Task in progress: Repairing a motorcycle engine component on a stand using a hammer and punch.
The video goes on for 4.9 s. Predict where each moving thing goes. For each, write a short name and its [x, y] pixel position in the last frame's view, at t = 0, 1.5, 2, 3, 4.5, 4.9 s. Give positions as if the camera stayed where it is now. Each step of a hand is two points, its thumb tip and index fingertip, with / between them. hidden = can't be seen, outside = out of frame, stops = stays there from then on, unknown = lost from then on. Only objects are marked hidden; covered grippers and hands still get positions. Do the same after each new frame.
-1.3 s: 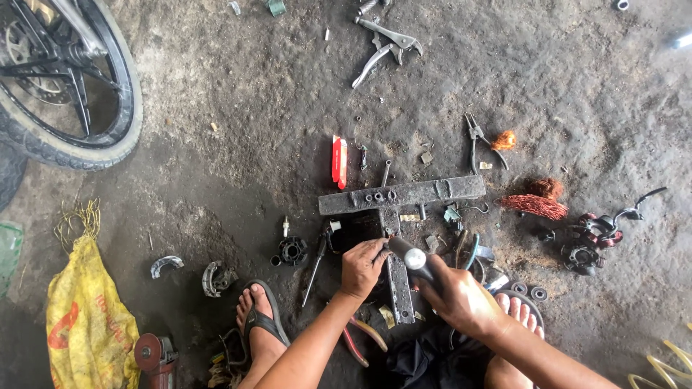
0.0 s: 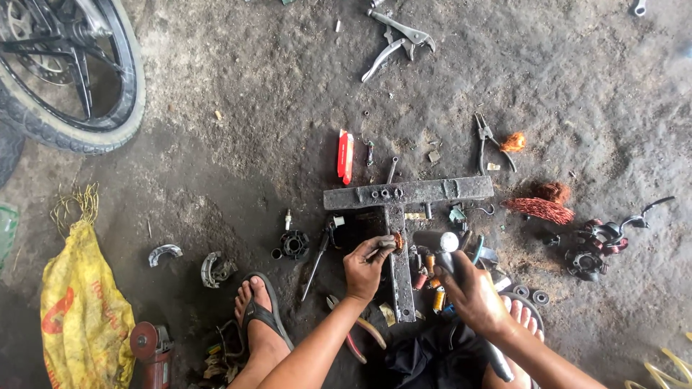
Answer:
steel hammer: [461, 283] [450, 280] [431, 280] [435, 278] [520, 253] [520, 253]
short metal punch: [383, 246] [388, 248] [387, 256] [388, 258] [418, 215] [409, 217]
small copper-wound coil: [398, 241] [398, 241] [398, 241] [398, 241] hidden [426, 254]
left hand: [391, 246]/[389, 238] [398, 249]/[394, 240] [397, 254]/[395, 240] [399, 256]/[394, 244] [421, 234]/[419, 235] [418, 248]/[421, 245]
right hand: [440, 270]/[447, 265] [431, 278]/[440, 273] [420, 286]/[430, 274] [425, 284]/[432, 276] [468, 263]/[472, 246] [438, 254]/[428, 259]

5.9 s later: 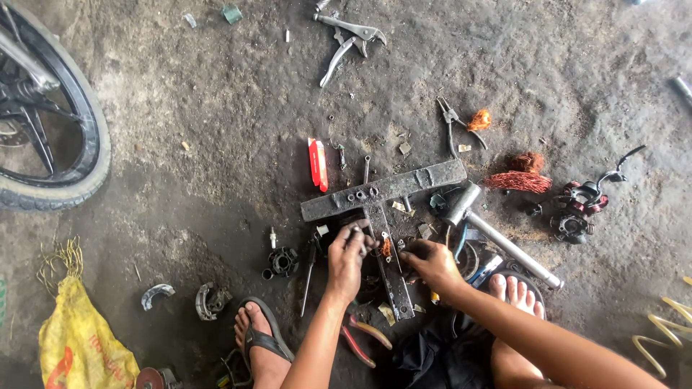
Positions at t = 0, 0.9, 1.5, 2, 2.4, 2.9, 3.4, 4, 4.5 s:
steel hammer: [498, 238] [501, 237] [499, 235] [500, 240] [498, 257] [507, 243] [510, 243] [509, 242] [501, 252]
short metal punch: [358, 229] [375, 248] [383, 251] [370, 248] [385, 245] [373, 236] [378, 243] stops
left hand: [361, 234]/[369, 226] [379, 249]/[379, 241] [382, 255]/[382, 243] [376, 251]/[374, 244] [392, 249]/[387, 239] [380, 234]/[369, 235] [385, 243]/[382, 233] stops
right hand: [402, 254]/[402, 254] [477, 244]/[476, 242] [494, 244]/[503, 230] [491, 251]/[503, 247] [488, 264]/[496, 265] [497, 255]/[510, 250] [500, 252]/[511, 242] [500, 251]/[510, 242] [488, 265]/[500, 260]

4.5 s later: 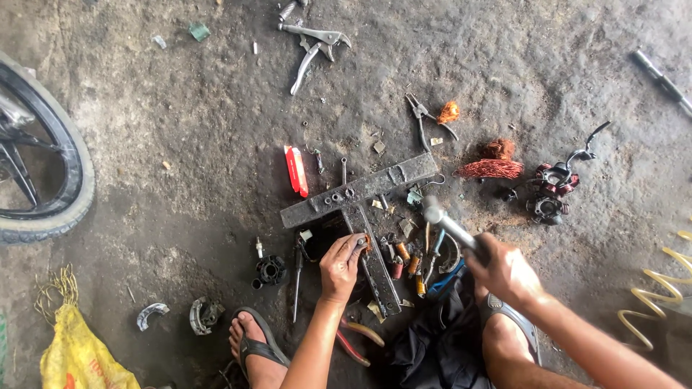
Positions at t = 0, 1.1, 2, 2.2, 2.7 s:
steel hammer: [471, 242] [409, 268] [416, 267] [420, 263] [414, 265]
right hand: [464, 256]/[476, 250] [412, 286]/[425, 274] [412, 281]/[428, 275] stops

